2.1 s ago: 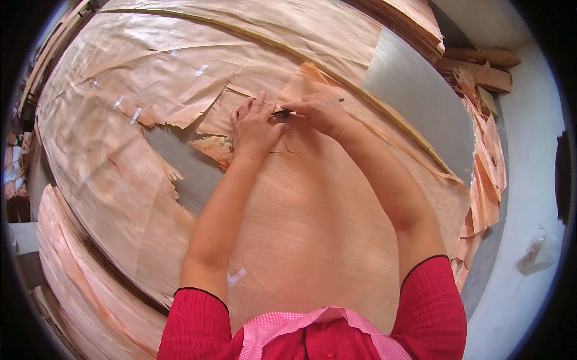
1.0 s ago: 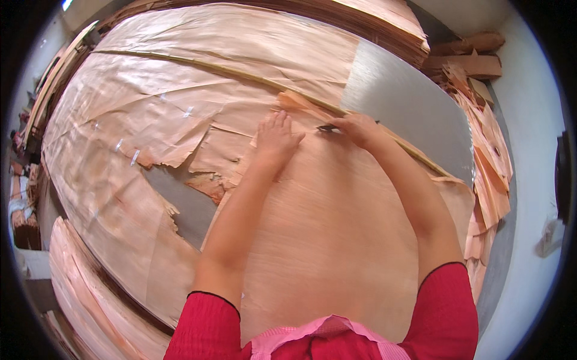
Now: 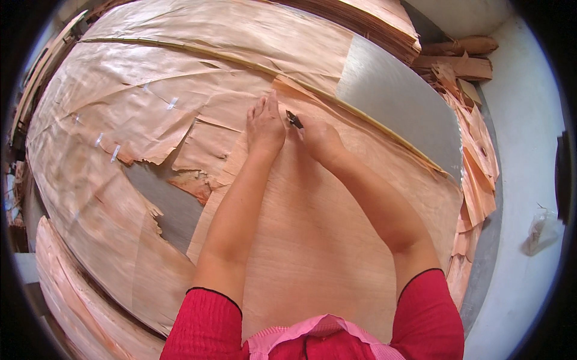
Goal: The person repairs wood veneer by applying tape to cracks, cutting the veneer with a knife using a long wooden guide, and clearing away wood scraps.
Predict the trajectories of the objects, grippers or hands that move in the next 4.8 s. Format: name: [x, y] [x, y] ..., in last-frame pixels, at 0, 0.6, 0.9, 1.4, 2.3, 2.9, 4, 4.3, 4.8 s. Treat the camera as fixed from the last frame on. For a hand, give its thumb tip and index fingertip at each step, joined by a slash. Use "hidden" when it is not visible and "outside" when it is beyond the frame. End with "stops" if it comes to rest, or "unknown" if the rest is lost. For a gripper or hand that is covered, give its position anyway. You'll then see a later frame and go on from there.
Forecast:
black utility knife: [295, 121] [313, 120] [286, 110] [321, 102] [313, 127] [325, 144] stops
large smooth veneer sheet: [320, 225] [320, 223] [317, 219] [319, 217] [316, 216] [327, 235] [336, 243] stops
small veneer offcut: hidden hidden hidden [298, 86] [298, 86] [237, 73] hidden hidden hidden
left hand: [278, 113]/[272, 93] [285, 115]/[267, 90] [295, 123]/[264, 88] [292, 124]/[284, 103] [275, 113]/[269, 96] [209, 82]/[208, 84] [259, 348]/[271, 339] [265, 349]/[275, 340] [249, 326]/[259, 315]
right hand: [303, 128]/[297, 123] [325, 131]/[312, 116] [300, 113]/[287, 107] [330, 106]/[321, 99] [312, 149]/[323, 122] [296, 197]/[306, 167] [433, 290]/[433, 287] [429, 284]/[435, 280] [464, 317]/[468, 313]

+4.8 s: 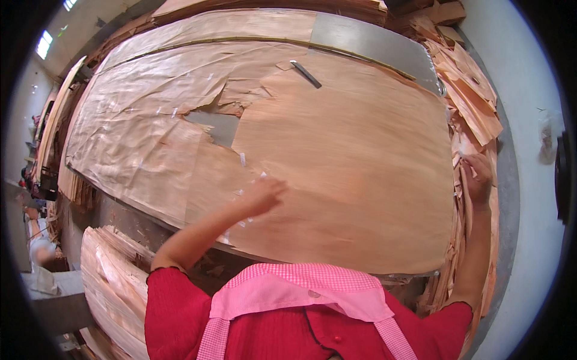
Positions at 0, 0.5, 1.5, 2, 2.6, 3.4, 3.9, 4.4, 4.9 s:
long white tape strip: [471, 169] [287, 140] [270, 134] [267, 130] [292, 130] [273, 142] [315, 129] [298, 111] [291, 98]
left hand: [279, 202]/[286, 190] [274, 120]/[279, 120] [260, 76]/[258, 71] [256, 89]/[260, 82] [257, 93]/[263, 85] [267, 111]/[276, 104] [246, 77]/[247, 73] [257, 88]/[257, 77] [276, 73]/[279, 65]
right hand: [465, 166]/[467, 160] [287, 143]/[288, 134] [265, 105]/[263, 109] [264, 105]/[261, 108] [286, 100]/[285, 102] [271, 122]/[269, 125] [305, 114]/[303, 117] [290, 87]/[288, 89] [282, 73]/[279, 76]

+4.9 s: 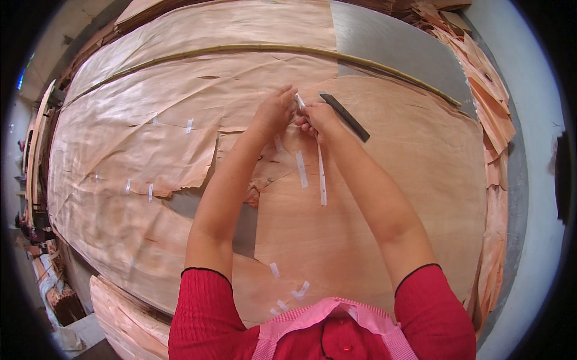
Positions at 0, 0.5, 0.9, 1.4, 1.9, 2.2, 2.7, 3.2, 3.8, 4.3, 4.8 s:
long white tape strip: [319, 148] [316, 150] [314, 149] [313, 147] [319, 143] [318, 143] [312, 152] [327, 134] [330, 134] [328, 93] [387, 79]
left hand: [292, 107]/[295, 92] [294, 110]/[298, 101] [298, 125]/[299, 104] [297, 125]/[298, 104] [297, 126]/[297, 118] [297, 125]/[297, 117] [299, 125]/[303, 116] [298, 123]/[304, 109] [303, 123]/[312, 114] [313, 90]/[319, 72] [318, 93]/[324, 89]
right hand: [302, 107]/[298, 112] [312, 131]/[307, 136] [311, 134]/[307, 139] [313, 133]/[307, 139] [318, 125]/[314, 130] [316, 127]/[312, 132] [311, 137]/[306, 143] [319, 116]/[317, 119] [338, 126]/[338, 132] [331, 88]/[330, 92] [351, 70]/[353, 70]

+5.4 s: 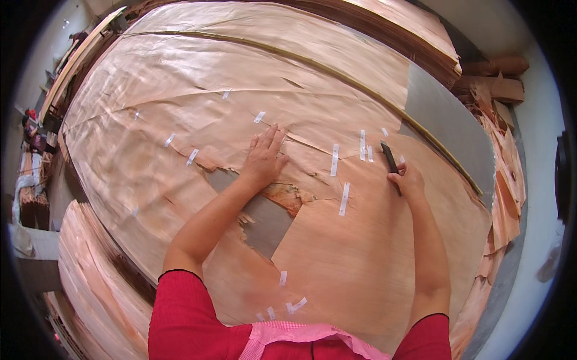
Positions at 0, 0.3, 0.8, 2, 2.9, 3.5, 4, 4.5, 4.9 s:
black utility knife: [391, 164] [414, 184] [412, 344] outside [510, 264] [512, 179] [500, 133] [475, 89] [441, 58]
long white tape strip: [402, 160] [407, 176] [407, 323] outside [494, 255] [500, 179] [488, 136] [466, 96] [436, 68]
left hand: [285, 155]/[282, 134] [277, 143]/[277, 130] [258, 323]/[261, 315] outside/[415, 352] [482, 264]/[487, 257] [475, 196]/[473, 190] [480, 191]/[478, 188] [476, 152]/[474, 154] [474, 146]/[474, 147]
right hand: [391, 175]/[399, 173] [410, 184]/[411, 183] [412, 326]/[410, 324] outside [499, 263]/[498, 262] [502, 182]/[500, 182] [490, 136]/[488, 137] [468, 97]/[466, 97] [437, 68]/[436, 67]

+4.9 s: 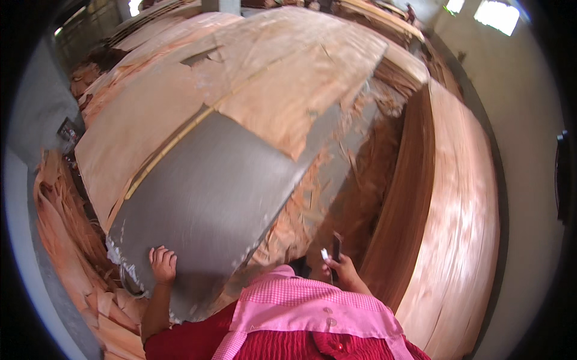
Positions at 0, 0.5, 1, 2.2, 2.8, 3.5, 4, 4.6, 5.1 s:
black utility knife: [336, 252] [357, 135] [304, 81] [285, 67] [253, 69] [260, 58] [336, 90] [364, 109] [348, 88]
long white tape strip: [325, 256] [348, 136] [301, 86] [284, 71] hidden hidden hidden hidden hidden
long bamboo pole: [227, 95] [249, 79] [244, 69] [227, 62] stops
left hand: [177, 254]/[174, 244] [240, 110]/[237, 103] [214, 88]/[213, 86] [278, 72]/[275, 68] [245, 78]/[243, 71] [245, 76]/[245, 69] [291, 149]/[281, 137] [320, 233]/[310, 237] [327, 220]/[320, 214]
right hand: [328, 260]/[329, 260] [351, 138]/[350, 138] [302, 84]/[304, 87] [279, 70]/[281, 72] [248, 71]/[249, 73] [261, 63]/[263, 65] [331, 92]/[332, 95] [359, 109]/[359, 112] [345, 92]/[344, 94]

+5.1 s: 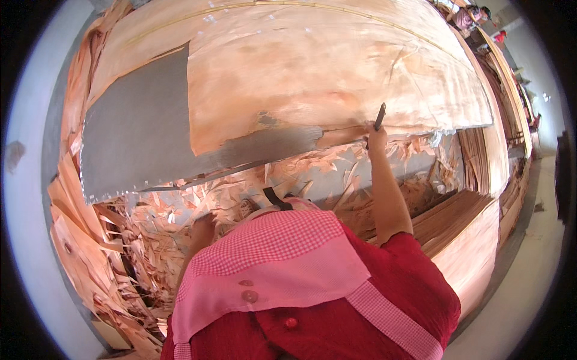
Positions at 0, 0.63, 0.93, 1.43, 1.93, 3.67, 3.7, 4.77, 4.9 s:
black utility knife: [378, 122] [365, 128] [355, 118] [372, 120] [279, 62] [65, 211] [65, 211] [67, 191] [66, 193]
long folded veneer piece: hidden hidden hidden hidden [69, 214] [56, 208] [57, 207] [56, 201] [60, 200]
left hand: [215, 224]/[216, 214] [330, 150]/[338, 135] [339, 146]/[348, 139] [200, 212]/[185, 203] [193, 283]/[193, 285] [76, 220]/[74, 221] [77, 220]/[75, 221] [69, 221]/[71, 219] [76, 214]/[76, 211]
right hand: [367, 123]/[367, 125] [354, 129]/[355, 130] [345, 125]/[352, 126] [362, 122]/[368, 129] [263, 60]/[271, 57] [65, 217]/[65, 212] [65, 216]/[65, 212] [66, 195]/[68, 189] [65, 196]/[67, 189]

